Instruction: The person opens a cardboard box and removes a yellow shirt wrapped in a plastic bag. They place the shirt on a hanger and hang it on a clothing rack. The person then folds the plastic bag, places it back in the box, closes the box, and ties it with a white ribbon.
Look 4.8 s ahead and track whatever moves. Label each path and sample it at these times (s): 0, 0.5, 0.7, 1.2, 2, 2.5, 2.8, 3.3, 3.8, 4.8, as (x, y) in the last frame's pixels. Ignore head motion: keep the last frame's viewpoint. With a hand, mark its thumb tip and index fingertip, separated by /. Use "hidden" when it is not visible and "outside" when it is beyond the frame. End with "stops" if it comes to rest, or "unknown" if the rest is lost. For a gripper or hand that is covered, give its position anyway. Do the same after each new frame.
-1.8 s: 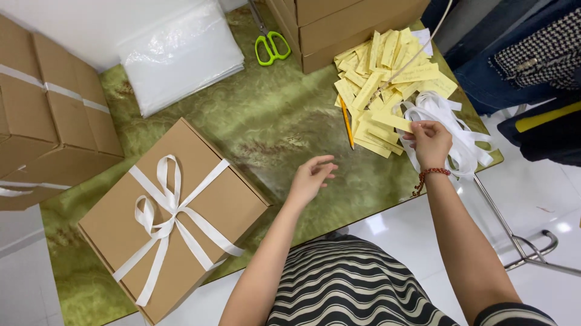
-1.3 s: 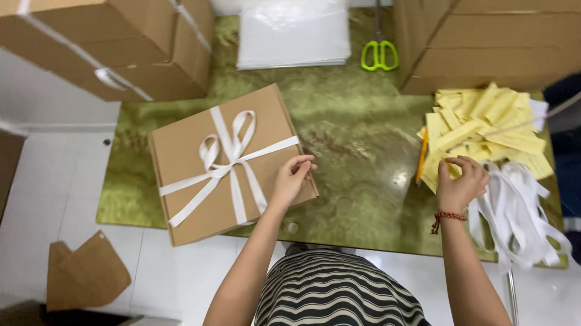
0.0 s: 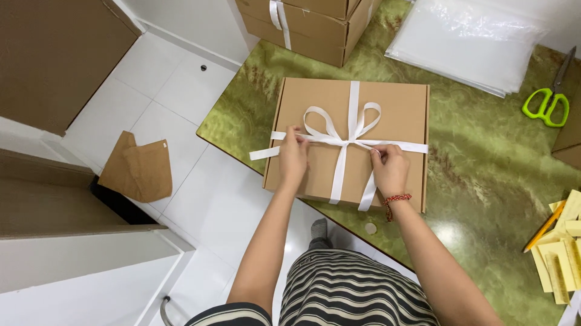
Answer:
white ribbon: (346, 142) (341, 142) (340, 142) (336, 145) (366, 144) (353, 144) (341, 145) (366, 154) (403, 142) (437, 196)
left hand: (309, 144)/(302, 130) (220, 141)/(212, 136) (210, 148)/(203, 145) (187, 168)/(178, 166) (337, 156)/(339, 144) (327, 173)/(324, 153) (321, 169)/(316, 161) (362, 146)/(366, 144) (406, 179)/(406, 166) (418, 196)/(424, 193)
right hand: (374, 151)/(375, 149) (384, 152)/(386, 150) (388, 151)/(389, 149) (388, 152)/(388, 151) (496, 193)/(517, 184) (336, 174)/(340, 168) (320, 172)/(325, 167) (369, 176)/(365, 173) (435, 139)/(433, 136) (560, 153)/(561, 153)

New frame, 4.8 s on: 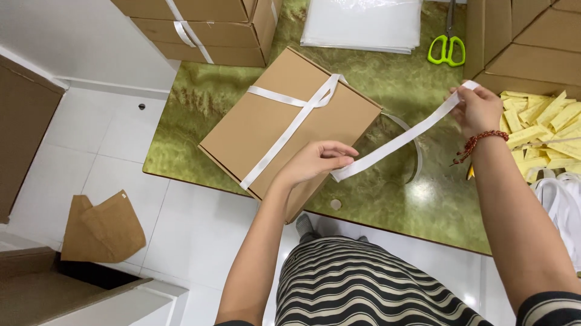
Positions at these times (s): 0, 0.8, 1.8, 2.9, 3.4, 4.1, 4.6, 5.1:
brown cardboard box: (289, 131) (287, 128) (287, 128) (287, 128) (287, 128) (285, 123) (297, 126) (309, 129)
white ribbon: (372, 156) (301, 115) (267, 108) (233, 89) (249, 98) (287, 121) (287, 121) (284, 117)
left hand: (351, 160)/(357, 156) (284, 133)/(287, 126) (253, 88)/(261, 89) (112, 80)/(125, 58) (148, 101)/(164, 107) (211, 138)/(201, 150) (218, 145)/(212, 157) (279, 130)/(272, 127)
right hand: (459, 87)/(460, 87) (308, 100)/(306, 89) (245, 100)/(247, 97) (289, 90)/(289, 83) (306, 84)/(306, 75) (362, 140)/(353, 150) (350, 124)/(344, 140) (346, 123)/(368, 123)

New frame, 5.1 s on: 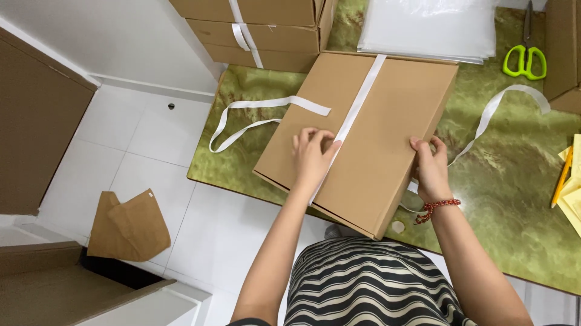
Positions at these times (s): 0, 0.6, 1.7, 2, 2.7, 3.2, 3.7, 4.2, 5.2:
brown cardboard box: (361, 140) (375, 158) (428, 103) (397, 103) (394, 128) stops
white ribbon: (345, 129) (301, 122) (302, 158) (301, 173) (326, 229) (326, 270) (277, 270) outside outside
left hand: (340, 143)/(331, 139) (306, 119)/(309, 114) (310, 151)/(299, 144) (318, 177)/(309, 170) (334, 247)/(335, 248) (283, 321)/(289, 319) outside outside/(257, 314) outside
right hand: (412, 138)/(431, 139) (449, 140)/(441, 137) (478, 111)/(483, 122) (430, 128)/(428, 144) (426, 223)/(422, 216) (387, 269)/(379, 255) (305, 275)/(295, 269) (288, 312)/(267, 312) outside

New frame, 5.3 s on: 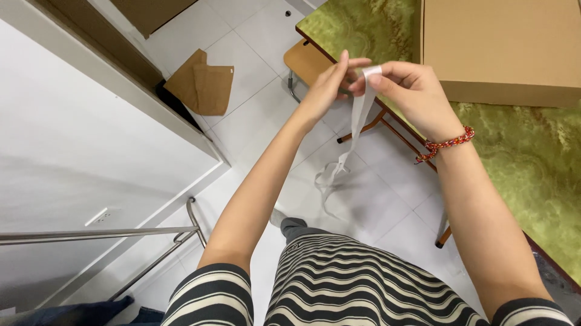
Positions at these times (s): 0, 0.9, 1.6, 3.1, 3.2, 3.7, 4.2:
white ribbon: (361, 110) (344, 107) (388, 78) (338, 106) (343, 95) (385, 89) (401, 117)
left hand: (344, 52)/(372, 62) (322, 46)/(335, 35) (361, 81)/(404, 96) (300, 94)/(355, 95) (306, 92)/(366, 92) (378, 116)/(397, 117) (425, 70)/(443, 68)
right hand: (370, 79)/(360, 83) (373, 133)/(363, 159) (408, 30)/(387, 19) (340, 81)/(316, 84) (346, 62)/(325, 65) (406, 51)/(390, 51) (412, 126)/(355, 136)

